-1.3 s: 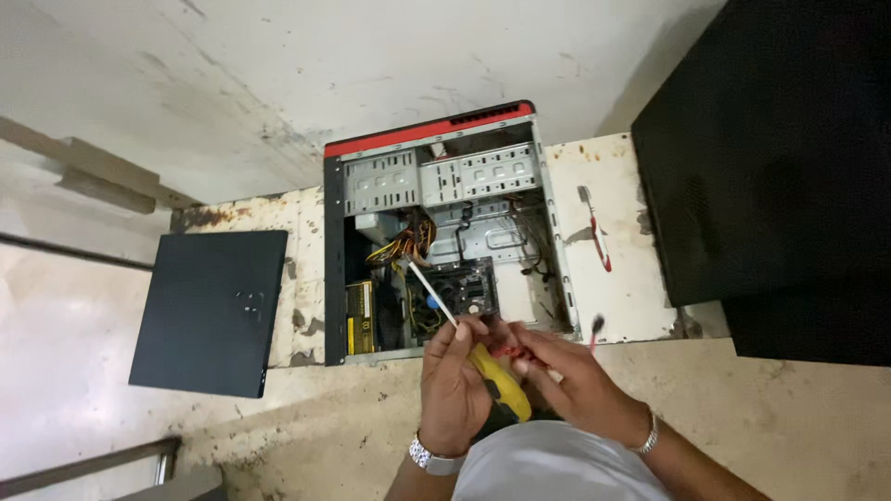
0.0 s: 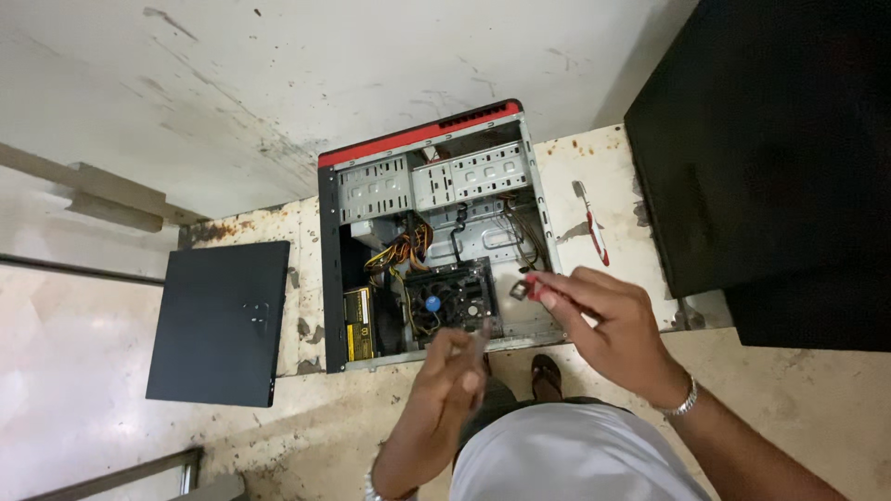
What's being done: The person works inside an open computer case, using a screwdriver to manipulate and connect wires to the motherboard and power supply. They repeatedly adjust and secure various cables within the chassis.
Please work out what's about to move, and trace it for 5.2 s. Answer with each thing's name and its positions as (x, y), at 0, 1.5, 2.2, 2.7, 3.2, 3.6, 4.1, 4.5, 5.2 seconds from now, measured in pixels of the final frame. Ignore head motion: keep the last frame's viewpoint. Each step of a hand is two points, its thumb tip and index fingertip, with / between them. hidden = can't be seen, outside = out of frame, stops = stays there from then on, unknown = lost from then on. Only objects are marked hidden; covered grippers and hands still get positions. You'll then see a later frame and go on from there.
yellow-handled screwdriver: (477, 355) (367, 357) (373, 332) (323, 324) (335, 309) (321, 314) (330, 325) (319, 312) (309, 336)
red and white toothbrush: (592, 225) (610, 216) (422, 368) (313, 324) (344, 317) (336, 331) (329, 327) (339, 338) (402, 322)
red coiled SATA cable: (536, 288) (329, 334) (353, 265) (303, 256) (315, 258) (300, 263) (303, 265) (298, 267) (298, 280)
left hand: (475, 369)/(493, 377) (365, 351)/(365, 329) (384, 322)/(393, 313) (339, 302)/(342, 301) (346, 299)/(357, 299) (331, 295)/(343, 298) (342, 311)/(353, 303) (332, 307)/(339, 306) (319, 335)/(334, 335)
right hand: (545, 300)/(531, 273) (614, 231)/(614, 216) (458, 367)/(436, 333) (376, 343)/(346, 312) (387, 342)/(367, 321) (385, 350)/(366, 321) (385, 351)/(358, 323) (385, 362)/(370, 332) (416, 336)/(436, 296)

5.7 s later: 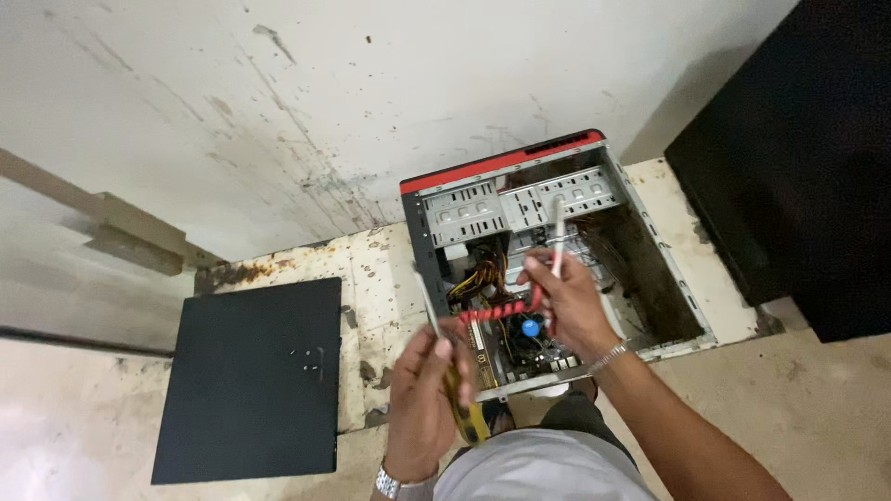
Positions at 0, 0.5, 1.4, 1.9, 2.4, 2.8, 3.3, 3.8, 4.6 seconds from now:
yellow-handled screwdriver: (447, 359) (480, 348) (498, 343) (484, 347) (476, 345) (487, 352) (502, 357) (508, 355) (570, 323)
red and white toothbrush: (557, 257) (561, 324) (559, 348) (552, 358) (571, 351) (561, 359) (584, 365) (608, 378) (640, 337)
red coiled SATA cable: (498, 310) (507, 347) (509, 301) (505, 300) (494, 293) (516, 295) (526, 300) (531, 290) (598, 296)
left hand: (448, 339)/(464, 331) (527, 354)/(515, 327) (510, 337)/(515, 321) (508, 337)/(514, 328) (507, 334)/(509, 320) (519, 338)/(525, 328) (536, 343)/(542, 336) (539, 336)/(544, 327) (602, 318)/(606, 310)
right hand: (530, 263)/(526, 259) (518, 334)/(520, 328) (565, 362)/(551, 342) (556, 368)/(539, 348) (575, 363)/(559, 352) (562, 369)/(552, 365) (584, 373)/(573, 363) (610, 386)/(598, 383) (643, 341)/(630, 344)

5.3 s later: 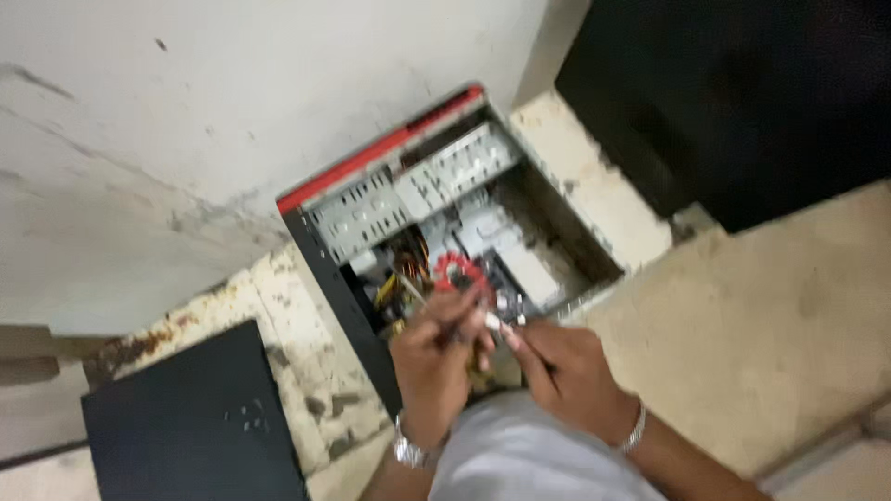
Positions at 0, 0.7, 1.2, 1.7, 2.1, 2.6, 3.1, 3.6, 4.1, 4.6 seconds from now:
yellow-handled screwdriver: (448, 327) (464, 330) (464, 335) (481, 348) (498, 336) (467, 320) (459, 311) (458, 307) (463, 296) (473, 296)
red and white toothbrush: (512, 337) (535, 330) (533, 331) (561, 325) (548, 301) (523, 328) (502, 306) (509, 310) (516, 292) (621, 178)
red coiled SATA cable: (457, 269) (457, 284) (471, 290) (479, 300) (498, 325) (454, 285) (438, 282) (431, 263) (451, 253) (475, 245)
left hand: (479, 314)/(487, 311) (497, 314)/(496, 299) (493, 316)/(501, 304) (508, 327)/(508, 316) (510, 333)/(509, 325) (485, 314)/(495, 302) (473, 308)/(483, 306) (471, 296)/(478, 297) (478, 291)/(482, 288) (468, 261)/(464, 242)
right hand: (513, 343)/(537, 366) (536, 339)/(540, 358) (535, 336)/(533, 349) (534, 343)/(527, 335) (523, 314)/(517, 324) (528, 343)/(517, 305) (513, 325)/(493, 288) (521, 324)/(498, 288) (539, 298)/(505, 267) (625, 187)/(613, 153)

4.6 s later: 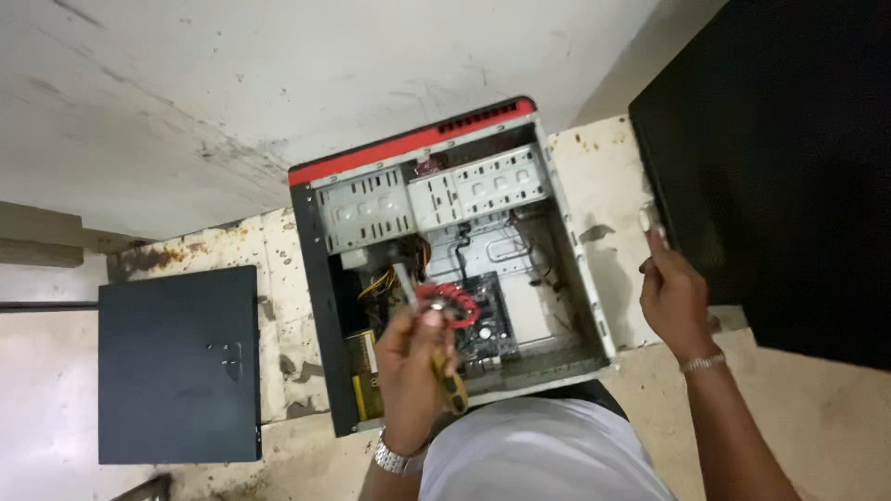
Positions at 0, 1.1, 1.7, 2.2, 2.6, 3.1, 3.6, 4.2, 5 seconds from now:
yellow-handled screwdriver: (433, 345) (600, 276) (577, 266) (589, 233) stops
red and white toothbrush: (654, 250) (636, 228) stops
red coiled SATA cable: (448, 301) (699, 320) (815, 306) (761, 296) (626, 285) hidden hidden hidden (473, 279)
left hand: (435, 316)/(439, 292) (590, 267)/(572, 227) (594, 237)/(573, 186) (785, 279)/(761, 254) (601, 336)/(598, 322) (353, 346)/(344, 339) (338, 344)/(328, 336) (340, 346)/(327, 335) (455, 325)/(435, 290)
right hand: (653, 266)/(653, 227) (826, 286)/(827, 268) (828, 315)/(829, 296) (787, 294)/(768, 281) (611, 320)/(612, 327) (488, 274)/(488, 273) (466, 276)/(477, 277) (488, 280)/(503, 283) (483, 283)/(484, 282)

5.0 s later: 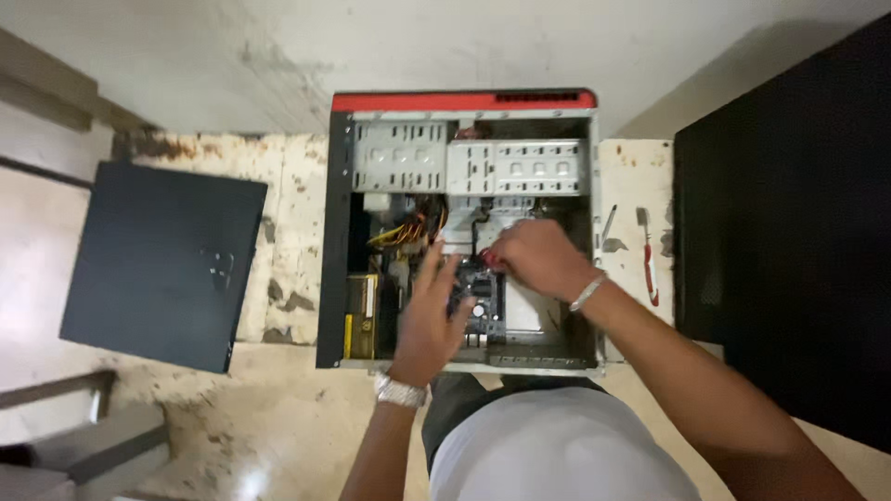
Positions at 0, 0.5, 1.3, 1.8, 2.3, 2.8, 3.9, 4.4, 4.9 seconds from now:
red coiled SATA cable: (491, 257) (515, 242) (488, 225) (497, 223) stops
left hand: (470, 292)/(459, 255) (502, 266)/(498, 267) (451, 303)/(443, 279) (311, 308)/(322, 297) (381, 394)/(394, 310) (373, 366)/(394, 336) (453, 364)/(456, 354) (469, 385)/(459, 367) (367, 363)/(356, 350)
right hand: (501, 263)/(502, 263) (522, 251)/(543, 276) (495, 196)/(496, 182) (501, 226)/(513, 215) (496, 393)/(517, 359) (500, 373)/(531, 373) (512, 380)/(543, 377) (513, 378)/(540, 373) (624, 366)/(630, 349)

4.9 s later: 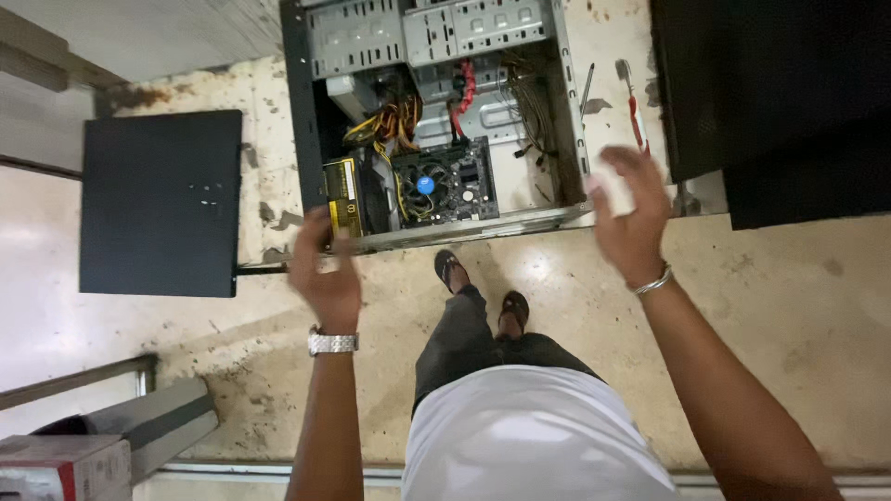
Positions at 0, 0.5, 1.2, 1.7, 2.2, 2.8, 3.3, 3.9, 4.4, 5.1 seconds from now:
red and white toothbrush: (633, 109) (633, 109) (633, 109) (633, 109) (633, 109) (633, 109) (632, 95) (558, 153) (495, 151) (507, 115)
bundle of thin front-panel wires: (529, 111) (529, 111) (496, 145) (499, 142) (501, 118) (494, 113) (498, 112) (491, 119) (487, 122) (470, 115)
left hand: (342, 229)/(328, 215) (351, 185)/(335, 164) (464, 93)/(460, 99) (500, 112)/(487, 117) (492, 138)/(483, 122) (498, 119)/(482, 98) (479, 101)/(477, 84) (461, 120)/(461, 113) (443, 131)/(448, 125) (441, 119)/(445, 109)
right hand: (595, 180)/(597, 158) (549, 146)/(576, 100) (504, 174)/(493, 172) (525, 134)/(513, 132) (534, 119)/(522, 101) (499, 115)/(488, 97) (626, 101)/(637, 76) (557, 132)/(540, 115) (504, 128)/(478, 109) (507, 89)/(493, 80)

